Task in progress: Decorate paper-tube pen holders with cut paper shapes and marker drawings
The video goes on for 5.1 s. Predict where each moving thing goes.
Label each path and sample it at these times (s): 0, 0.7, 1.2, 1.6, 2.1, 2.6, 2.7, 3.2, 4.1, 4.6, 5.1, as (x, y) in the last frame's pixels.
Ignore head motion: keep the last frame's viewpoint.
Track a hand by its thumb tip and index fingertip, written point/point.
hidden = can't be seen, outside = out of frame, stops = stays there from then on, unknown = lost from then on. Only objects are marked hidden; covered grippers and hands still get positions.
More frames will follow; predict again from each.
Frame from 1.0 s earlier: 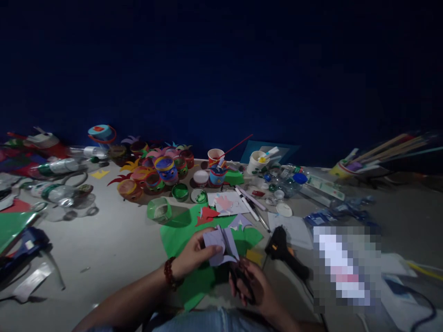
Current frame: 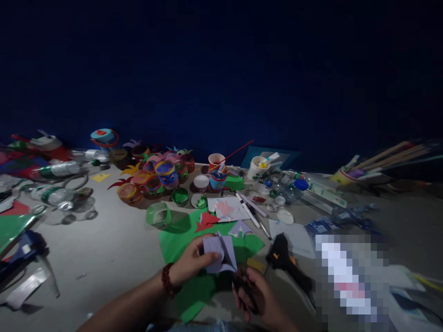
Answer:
lavender paper piece: (219, 254) (219, 253) (220, 252) (222, 244) (220, 243) (222, 242) (222, 243) (223, 245) (257, 244) (248, 246) (244, 246)
black scissors: (237, 275) (236, 271) (236, 270) (237, 265) (240, 270) (240, 270) (238, 270) (241, 280) (267, 276) (264, 276) (261, 277)
left hand: (221, 255)/(217, 247) (219, 254)/(218, 245) (220, 251)/(220, 247) (218, 246)/(220, 240) (216, 243)/(212, 242) (218, 240)/(213, 234) (219, 240)/(216, 236) (227, 247)/(226, 242) (256, 250)/(247, 241) (250, 246)/(240, 243) (246, 251)/(237, 245)

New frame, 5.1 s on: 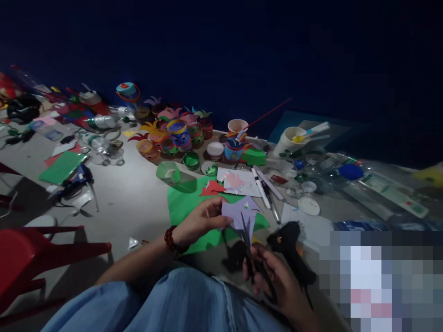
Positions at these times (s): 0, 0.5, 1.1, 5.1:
left hand: (238, 222)/(231, 214) (237, 224)/(230, 205) (237, 221)/(232, 203) (241, 224)/(238, 223)

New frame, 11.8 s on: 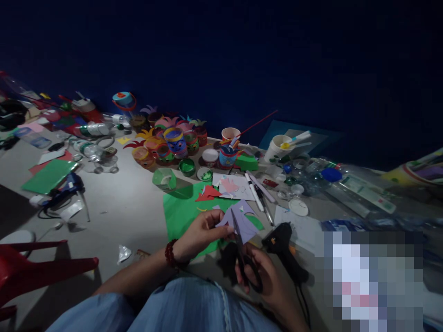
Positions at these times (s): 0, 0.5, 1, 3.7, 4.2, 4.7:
lavender paper piece: (238, 224) (238, 224) (239, 224) (241, 231) stops
right hand: (246, 257)/(242, 264) (244, 260)/(239, 261) (245, 260)/(240, 261) (246, 264)/(232, 256) (247, 265)/(234, 258) (246, 264)/(234, 260)

